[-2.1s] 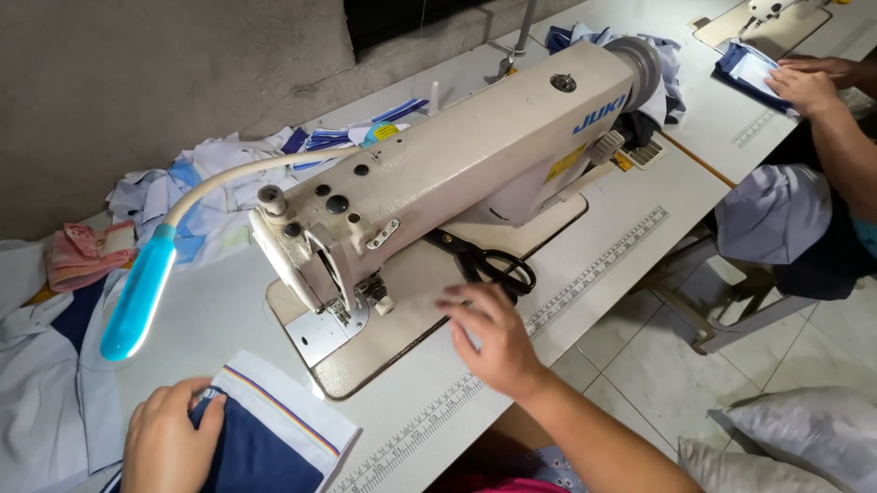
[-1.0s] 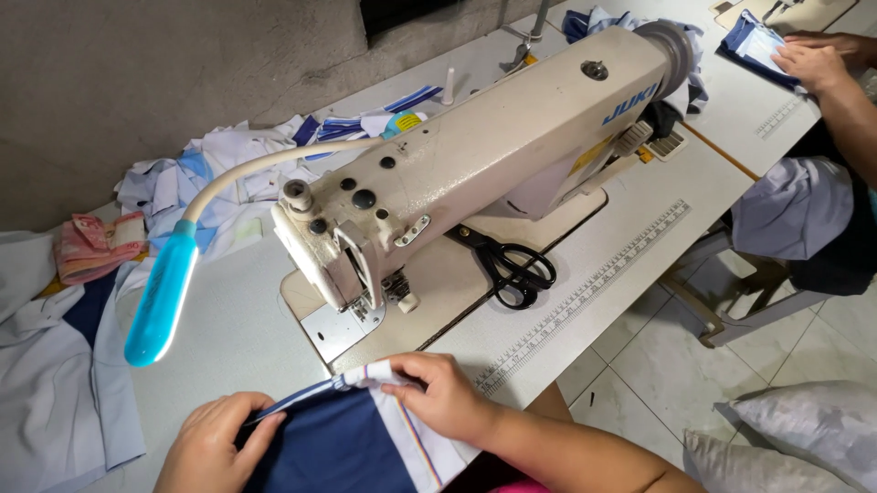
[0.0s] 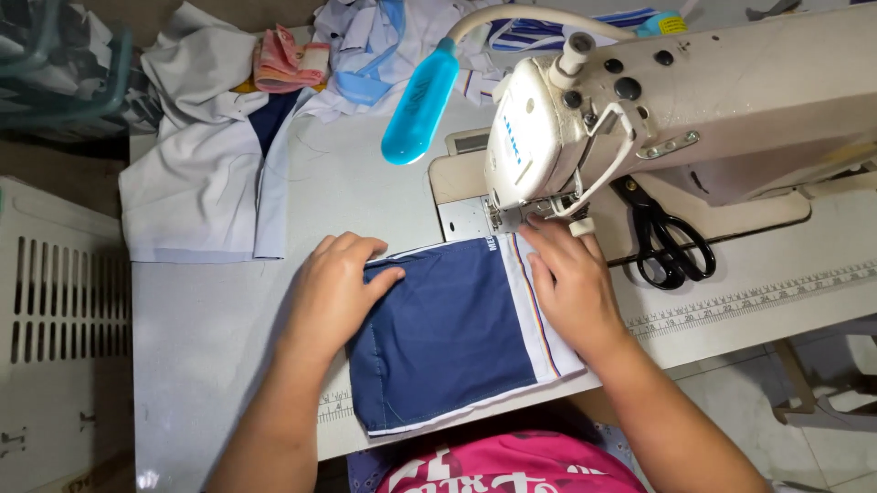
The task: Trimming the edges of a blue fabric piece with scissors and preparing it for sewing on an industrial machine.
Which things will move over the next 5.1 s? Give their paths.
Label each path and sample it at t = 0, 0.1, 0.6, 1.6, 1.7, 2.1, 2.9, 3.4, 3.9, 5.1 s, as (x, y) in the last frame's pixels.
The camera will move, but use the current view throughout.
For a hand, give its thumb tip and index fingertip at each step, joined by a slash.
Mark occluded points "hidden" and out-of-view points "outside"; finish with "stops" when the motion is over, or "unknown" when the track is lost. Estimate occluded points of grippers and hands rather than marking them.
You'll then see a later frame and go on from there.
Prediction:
navy blue fabric piece with white striped band: (455, 333) (455, 334) (462, 343) (447, 359) (445, 359) (459, 362) (472, 355) (467, 350) (474, 328) (412, 344)
left hand: (392, 273)/(384, 250) (388, 278)/(384, 263) (386, 294)/(387, 296) (367, 336)/(368, 344) (369, 338)/(376, 340) (384, 355)/(388, 343) (380, 293)/(389, 296) (356, 279)/(370, 309) (394, 253)/(376, 243) (458, 257)/(461, 238)
right hand: (527, 253)/(517, 231) (517, 251)/(516, 221) (547, 276)/(553, 290) (502, 360)/(498, 354) (501, 356)/(493, 340) (530, 333)/(530, 344) (534, 283)/(536, 276) (543, 271)/(548, 270) (533, 238)/(552, 237) (651, 267)/(663, 235)

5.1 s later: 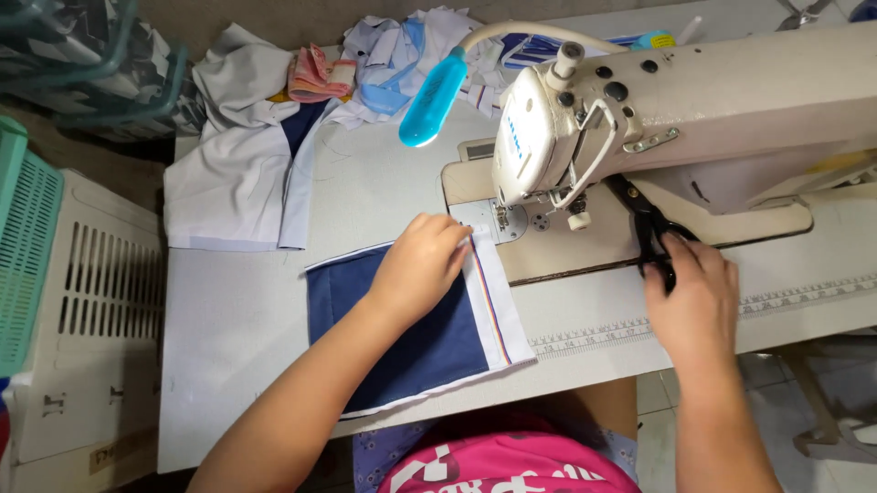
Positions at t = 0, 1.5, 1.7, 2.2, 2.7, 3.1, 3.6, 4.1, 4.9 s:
navy blue fabric piece with white striped band: (418, 329) (411, 324) (410, 323) (413, 320) (415, 311) (415, 311) (420, 306) (406, 312) (405, 318)
black tailor's scissors: (650, 223) (541, 348) (538, 340) (581, 350) (648, 304) (630, 238) (624, 234) stops
left hand: (463, 251)/(467, 234) (462, 219)/(458, 221) (451, 208)/(450, 208) (449, 218)/(453, 187) (455, 219)/(467, 192) (462, 222)/(475, 192) (438, 272)/(448, 243) (410, 398)/(391, 330) (352, 300)/(333, 258)
right hand: (647, 266)/(659, 236) (599, 382)/(552, 394) (599, 371)/(550, 382) (619, 389)/(595, 396) (658, 361)/(661, 343) (636, 278)/(652, 256) (625, 306)/(626, 277) (476, 394)/(463, 321) (489, 403)/(476, 337)

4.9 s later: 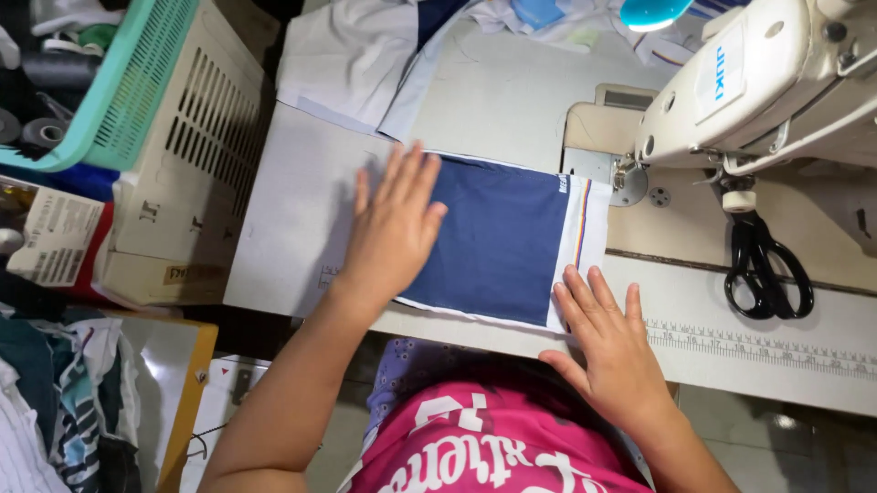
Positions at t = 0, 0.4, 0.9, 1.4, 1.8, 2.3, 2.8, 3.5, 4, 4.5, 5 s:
navy blue fabric piece with white striped band: (486, 244) (502, 247) (497, 247) (532, 283) (541, 273) (551, 251) (552, 236) (552, 229) (552, 229) (550, 237) (577, 230)
left hand: (445, 205)/(439, 156) (475, 213)/(471, 165) (514, 246)/(486, 162) (582, 293)/(593, 221) (598, 273)/(608, 204) (605, 247)/(613, 176) (609, 231)/(613, 162) (610, 219)/(612, 152) (611, 222)/(615, 152) (607, 231)/(615, 150) (673, 418)/(699, 390)
right hand: (543, 355)/(555, 287) (594, 338)/(599, 289) (559, 270)/(574, 215) (607, 278)/(620, 224) (615, 257)/(629, 206) (625, 230)/(637, 186) (626, 217)/(633, 179) (633, 200)/(632, 170) (636, 202)/(635, 174) (592, 422)/(650, 451) (810, 464)/(748, 456)

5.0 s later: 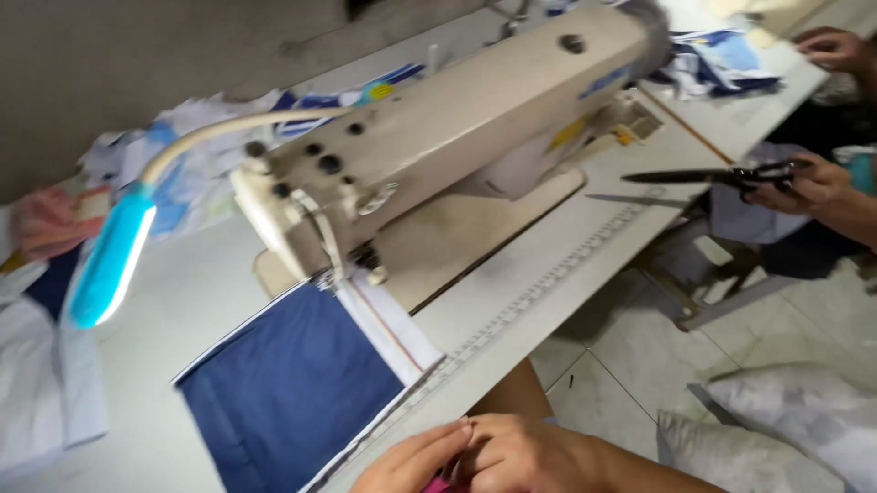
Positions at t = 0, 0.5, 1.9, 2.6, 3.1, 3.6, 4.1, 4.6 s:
navy blue fabric piece with white striped band: (302, 390) (302, 390) (302, 390) (302, 390) (310, 374) (302, 377) stops
left hand: (455, 480)/(462, 430) (465, 444)/(480, 428) (410, 461)/(412, 455) (262, 418)/(260, 385) (257, 399)/(194, 348) (258, 407)/(203, 359) (272, 395)/(230, 350) (279, 394)/(234, 351)
right hand: outside (496, 483)/(480, 477) outside (401, 347)/(387, 337) (375, 332)/(357, 282) (389, 420)/(360, 363) (416, 449)/(391, 395) (416, 451)/(397, 395)

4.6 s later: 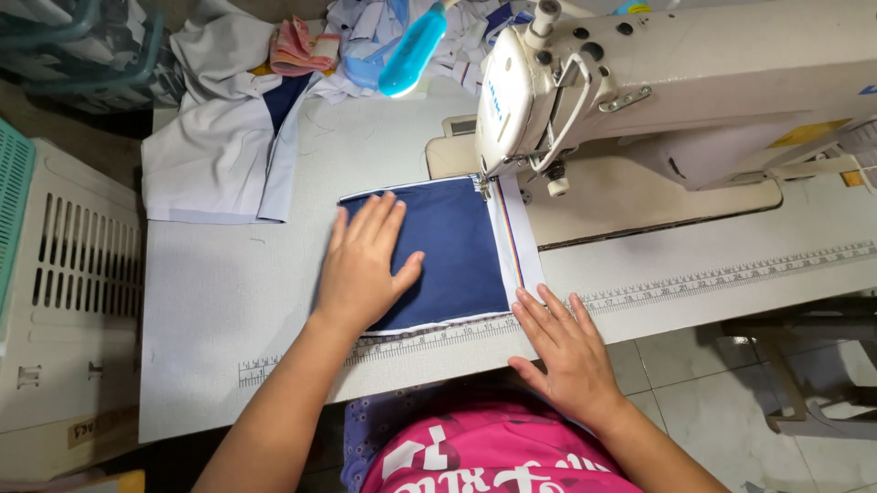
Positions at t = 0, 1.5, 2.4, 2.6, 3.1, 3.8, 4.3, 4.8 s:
navy blue fabric piece with white striped band: (436, 253) (432, 251) (434, 253) (435, 253) (435, 245) (423, 183) (413, 170) (413, 171)
left hand: (418, 255)/(399, 204) (436, 273)/(404, 210) (434, 272)/(397, 210) (435, 273)/(397, 210) (433, 269)/(397, 206) (416, 206)/(382, 148) (411, 185)/(377, 135) (457, 156)/(451, 120)
right hand: (508, 359)/(512, 305) (510, 347)/(510, 302) (513, 344)/(513, 302) (514, 344)/(513, 302) (513, 343)/(515, 296) (489, 283)/(500, 236) (487, 269)/(499, 225) (493, 268)/(496, 234)

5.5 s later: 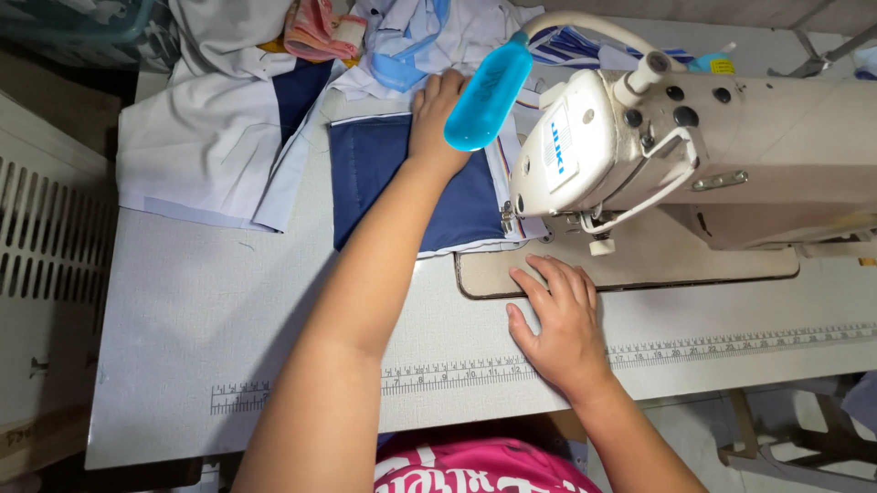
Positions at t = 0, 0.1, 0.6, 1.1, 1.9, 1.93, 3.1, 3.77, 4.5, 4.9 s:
navy blue fabric piece with white striped band: (432, 182) (431, 181) (432, 187) (431, 177) (429, 171) (430, 170) (417, 202) (452, 288) stops
left hand: (472, 111)/(474, 95) (475, 112)/(473, 93) (485, 200)/(502, 168) (481, 221)/(494, 180) (484, 218)/(494, 176) (484, 218)/(494, 176) (484, 237)/(477, 185) (499, 274)/(484, 216) (503, 262)/(496, 204) (501, 258)/(492, 200)
right hand: (513, 305)/(515, 272) (513, 304)/(513, 272) (514, 306)/(514, 278) (632, 303)/(619, 284) (648, 292)/(639, 280) (647, 292)/(638, 279) (597, 297)/(585, 277) (526, 292)/(526, 265) (517, 249)/(517, 226) (516, 238)/(527, 231)

